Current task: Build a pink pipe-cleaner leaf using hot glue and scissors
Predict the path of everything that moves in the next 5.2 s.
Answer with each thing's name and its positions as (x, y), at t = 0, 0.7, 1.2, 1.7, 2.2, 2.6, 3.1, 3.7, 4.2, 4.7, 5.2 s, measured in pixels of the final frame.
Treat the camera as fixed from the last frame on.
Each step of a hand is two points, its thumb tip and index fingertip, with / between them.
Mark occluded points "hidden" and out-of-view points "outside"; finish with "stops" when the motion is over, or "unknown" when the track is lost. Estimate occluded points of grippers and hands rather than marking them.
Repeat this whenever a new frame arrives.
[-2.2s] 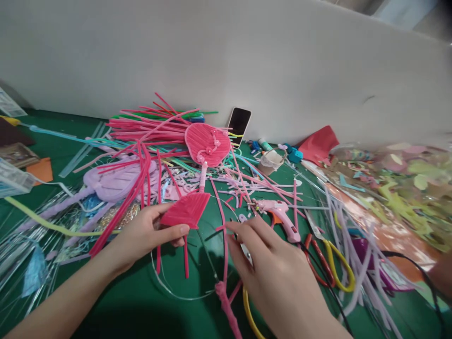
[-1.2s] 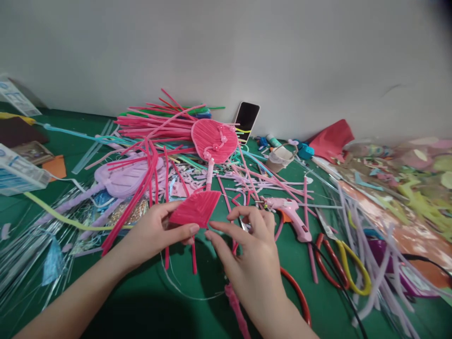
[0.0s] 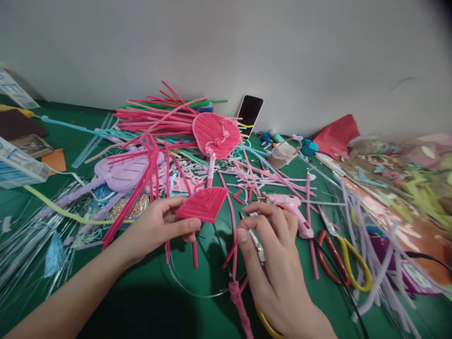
pink hot glue gun: (291, 205) (289, 205) (309, 202) (276, 219) (275, 219) (275, 218) (275, 219) (273, 221) stops
left hand: (206, 223)/(200, 221) (205, 225)/(197, 221) (207, 226)/(199, 221) (206, 224)/(203, 221) (203, 224)/(202, 222) (204, 216)/(203, 223) (199, 212)/(202, 224) (198, 207)/(203, 223) (199, 204)/(202, 223) stops
right hand: (245, 232)/(237, 236) (280, 211)/(299, 209) (293, 211)/(322, 212) (269, 229)/(295, 234) (267, 228)/(294, 234) (265, 227)/(294, 235) (267, 226)/(293, 235) (270, 227)/(292, 238) (267, 227)/(290, 236) stops

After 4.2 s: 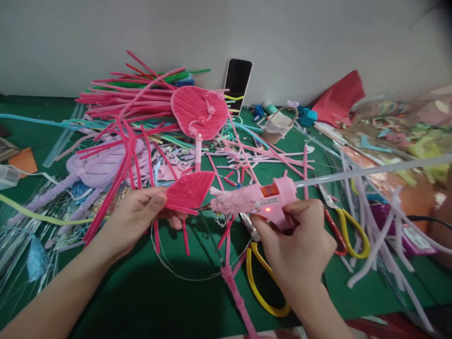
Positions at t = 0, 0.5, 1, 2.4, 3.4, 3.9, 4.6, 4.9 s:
pink pipe-cleaner leaf on wire frame: (190, 193) (190, 192) (190, 192) (187, 196) (187, 196) (185, 196) (182, 197) (180, 197)
pink hot glue gun: (260, 201) (262, 201) (260, 200) (265, 184) (258, 189) stops
long pink pipe cleaner: (152, 180) (152, 180) (152, 180) (152, 180) (152, 180) (152, 180) (151, 185) (135, 162)
left hand: (170, 193)/(183, 213) (171, 193)/(185, 212) (171, 192)/(184, 211) (186, 217)/(180, 210) (189, 211)/(177, 212) (189, 215)/(177, 213) (186, 211)/(180, 208) (184, 214)/(178, 211)
right hand: (257, 209)/(280, 216) (257, 209)/(282, 215) (257, 208)/(281, 213) (258, 190)/(273, 191) (209, 249)/(200, 236) (212, 248)/(203, 226) (143, 160)/(147, 165) (142, 109)/(142, 117)

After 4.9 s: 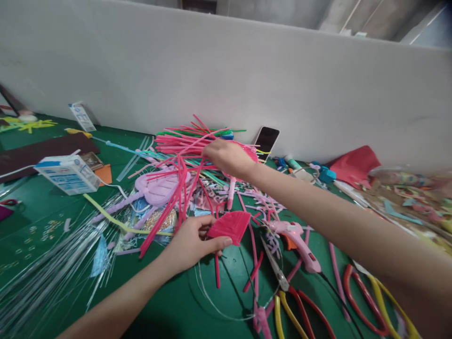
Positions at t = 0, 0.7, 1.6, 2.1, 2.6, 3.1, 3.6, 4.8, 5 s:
long pink pipe cleaner: (194, 190) (352, 217) (322, 223) (324, 209) (305, 185) (321, 208) (297, 187) (318, 206) (299, 192)
left hand: (235, 242)/(225, 239) (237, 235)/(230, 228) (237, 234)/(231, 208) (236, 233)/(232, 208) (237, 234)/(233, 208) (238, 233)/(232, 209) (239, 233)/(232, 208) (238, 237)/(230, 208) (237, 235)/(228, 208)
right hand: (208, 156)/(204, 159) (299, 216)/(294, 220) (281, 217)/(282, 219) (308, 205)/(307, 209) (271, 204)/(281, 216) (301, 213)/(295, 202) (274, 209)/(266, 206) (304, 206)/(303, 205) (301, 205)/(300, 207)

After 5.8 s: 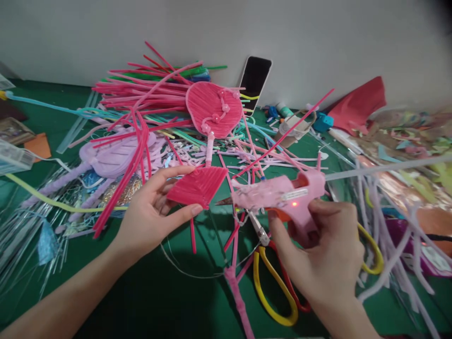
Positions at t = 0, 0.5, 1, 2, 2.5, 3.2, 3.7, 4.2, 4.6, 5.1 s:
pink hot glue gun: (284, 195) (270, 198) (270, 198) (289, 217) (298, 225) stops
long pink pipe cleaner: (285, 136) (285, 136) (285, 136) (285, 136) (286, 134) (293, 126) (251, 145) (244, 129) hidden hidden
right hand: (273, 214)/(304, 210) (267, 216)/(290, 210) (268, 218)/(289, 211) unknown

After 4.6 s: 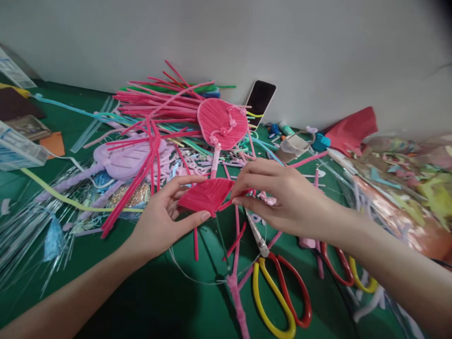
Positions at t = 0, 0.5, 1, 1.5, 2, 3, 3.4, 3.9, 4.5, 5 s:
pink pipe-cleaner leaf on wire frame: (206, 197) (206, 198) (205, 197) (203, 198) (201, 200) (200, 201) (199, 206) (200, 207) (202, 211) (201, 211)
long pink pipe cleaner: hidden (265, 172) (265, 171) (262, 166) (261, 165) (261, 164) (258, 167) (255, 169) (257, 172) (253, 163)
left hand: (212, 212)/(205, 181) (213, 212)/(206, 181) (213, 212)/(205, 181) (215, 214)/(204, 183) (217, 215)/(203, 184) (216, 213)/(203, 185) (215, 218)/(208, 190) (211, 207)/(210, 190) (213, 222)/(213, 197) (215, 225)/(211, 198)
right hand: (236, 198)/(232, 203) (231, 197)/(227, 205) (229, 200)/(224, 204) (227, 199)/(222, 207) (225, 202)/(221, 208) (223, 203)/(219, 210) (222, 207)/(218, 214) (222, 209)/(219, 216) (223, 212)/(221, 220) (224, 210)/(217, 209)

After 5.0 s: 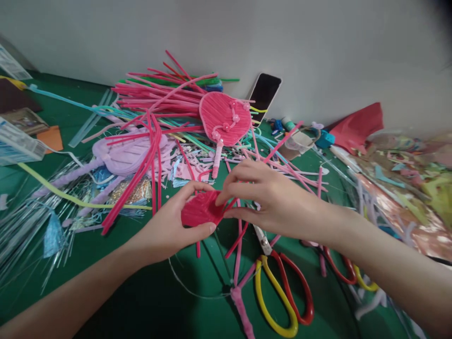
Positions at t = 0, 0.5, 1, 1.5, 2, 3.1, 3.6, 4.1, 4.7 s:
pink pipe-cleaner leaf on wire frame: (204, 209) (207, 210) (205, 211) (203, 212) (204, 215) (243, 177) (201, 158) (145, 236) (193, 180)
long pink pipe cleaner: (268, 158) (259, 157) (257, 152) (246, 163) (241, 165) (311, 276) (294, 247) (217, 249) (237, 221)
left hand: (218, 223)/(214, 195) (220, 225)/(213, 200) (219, 225)/(214, 201) (217, 226)/(214, 202) (217, 231)/(214, 202) (265, 219)/(247, 166) (219, 192)/(202, 168) (211, 239)/(160, 240) (192, 184)/(193, 169)
right hand: (228, 208)/(221, 207) (243, 194)/(234, 191) (240, 202)/(239, 194) (228, 209)/(231, 192) (227, 208)/(229, 196) unknown

